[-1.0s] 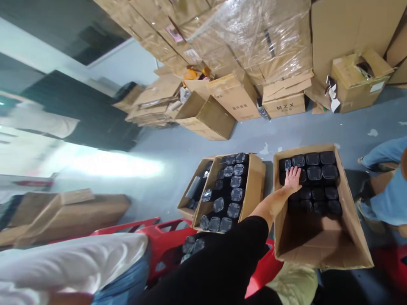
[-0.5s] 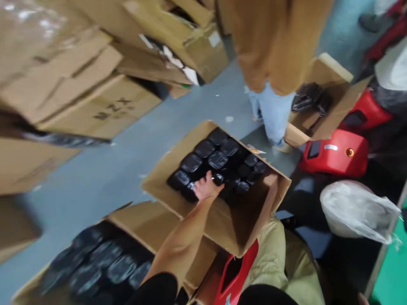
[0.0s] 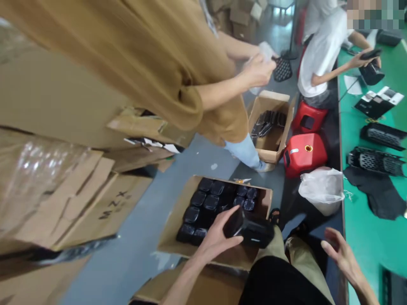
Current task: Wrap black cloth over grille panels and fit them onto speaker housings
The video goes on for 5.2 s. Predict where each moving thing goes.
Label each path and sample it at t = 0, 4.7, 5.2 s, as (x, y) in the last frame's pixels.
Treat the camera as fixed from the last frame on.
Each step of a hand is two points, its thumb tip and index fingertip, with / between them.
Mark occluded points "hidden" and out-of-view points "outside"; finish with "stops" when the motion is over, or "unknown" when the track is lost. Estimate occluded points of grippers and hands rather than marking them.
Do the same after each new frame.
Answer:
black speaker housing: (249, 229) outside outside
left hand: (237, 238)/(238, 208) outside outside

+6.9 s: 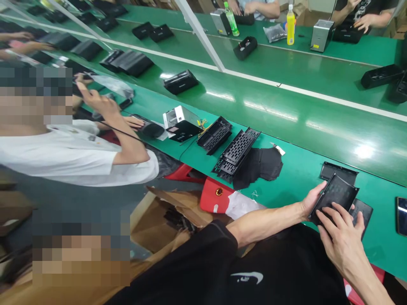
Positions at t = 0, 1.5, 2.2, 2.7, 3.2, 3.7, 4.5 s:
black speaker housing: (361, 217) (370, 223) (354, 206) (356, 218) (358, 230) stops
cloth-lined black grille panel: (335, 200) (326, 193) (334, 191) (326, 191) (332, 197) stops
left hand: (324, 182)/(349, 203) (315, 173)/(342, 190) (323, 174)/(345, 185) (316, 170)/(342, 180) (320, 177)/(347, 192) (321, 181)/(344, 198) (320, 179)/(345, 196)
right hand: (323, 224)/(315, 214) (373, 227)/(394, 222) (370, 204)/(393, 191) unknown

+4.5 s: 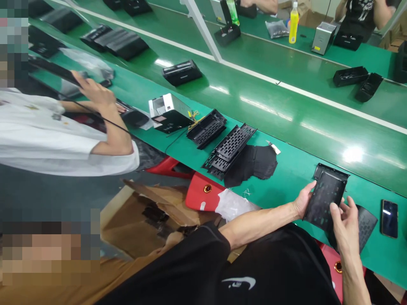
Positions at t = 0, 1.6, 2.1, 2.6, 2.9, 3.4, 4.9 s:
black speaker housing: (363, 227) (336, 198) (344, 190) (353, 182) (351, 188) (362, 185) (326, 208)
right hand: (338, 206)/(351, 199) (330, 194)/(362, 183) (330, 200)/(366, 184) (352, 208)/(385, 187) (361, 210)/(378, 187) (333, 204)/(357, 181) (345, 211)/(345, 200)

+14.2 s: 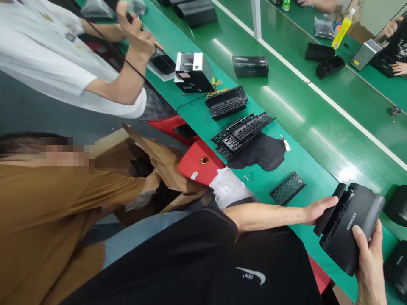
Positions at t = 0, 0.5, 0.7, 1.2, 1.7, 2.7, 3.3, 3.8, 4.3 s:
black speaker housing: (353, 227) (347, 222) (348, 221) (345, 207) (343, 219) (352, 220) (334, 226) (330, 224) (318, 222)
cloth-lined black grille panel: (329, 209) hidden hidden hidden hidden (350, 221) (338, 222) (328, 222) (319, 223)
left hand: (339, 198)/(345, 210) (344, 203)/(348, 211) (347, 204)/(347, 207) (348, 195)/(333, 186) (347, 199)/(357, 185) (329, 206)/(322, 216) (327, 212)/(330, 193) (322, 210)/(325, 192) (323, 197)/(314, 199)
right hand: (355, 224)/(373, 218) (346, 217)/(371, 216) (350, 220)/(364, 210) (331, 222)/(357, 222) (344, 245)/(355, 233) (344, 226)/(351, 216) (330, 243)/(352, 226) (338, 243)/(347, 233) (333, 232)/(328, 229)

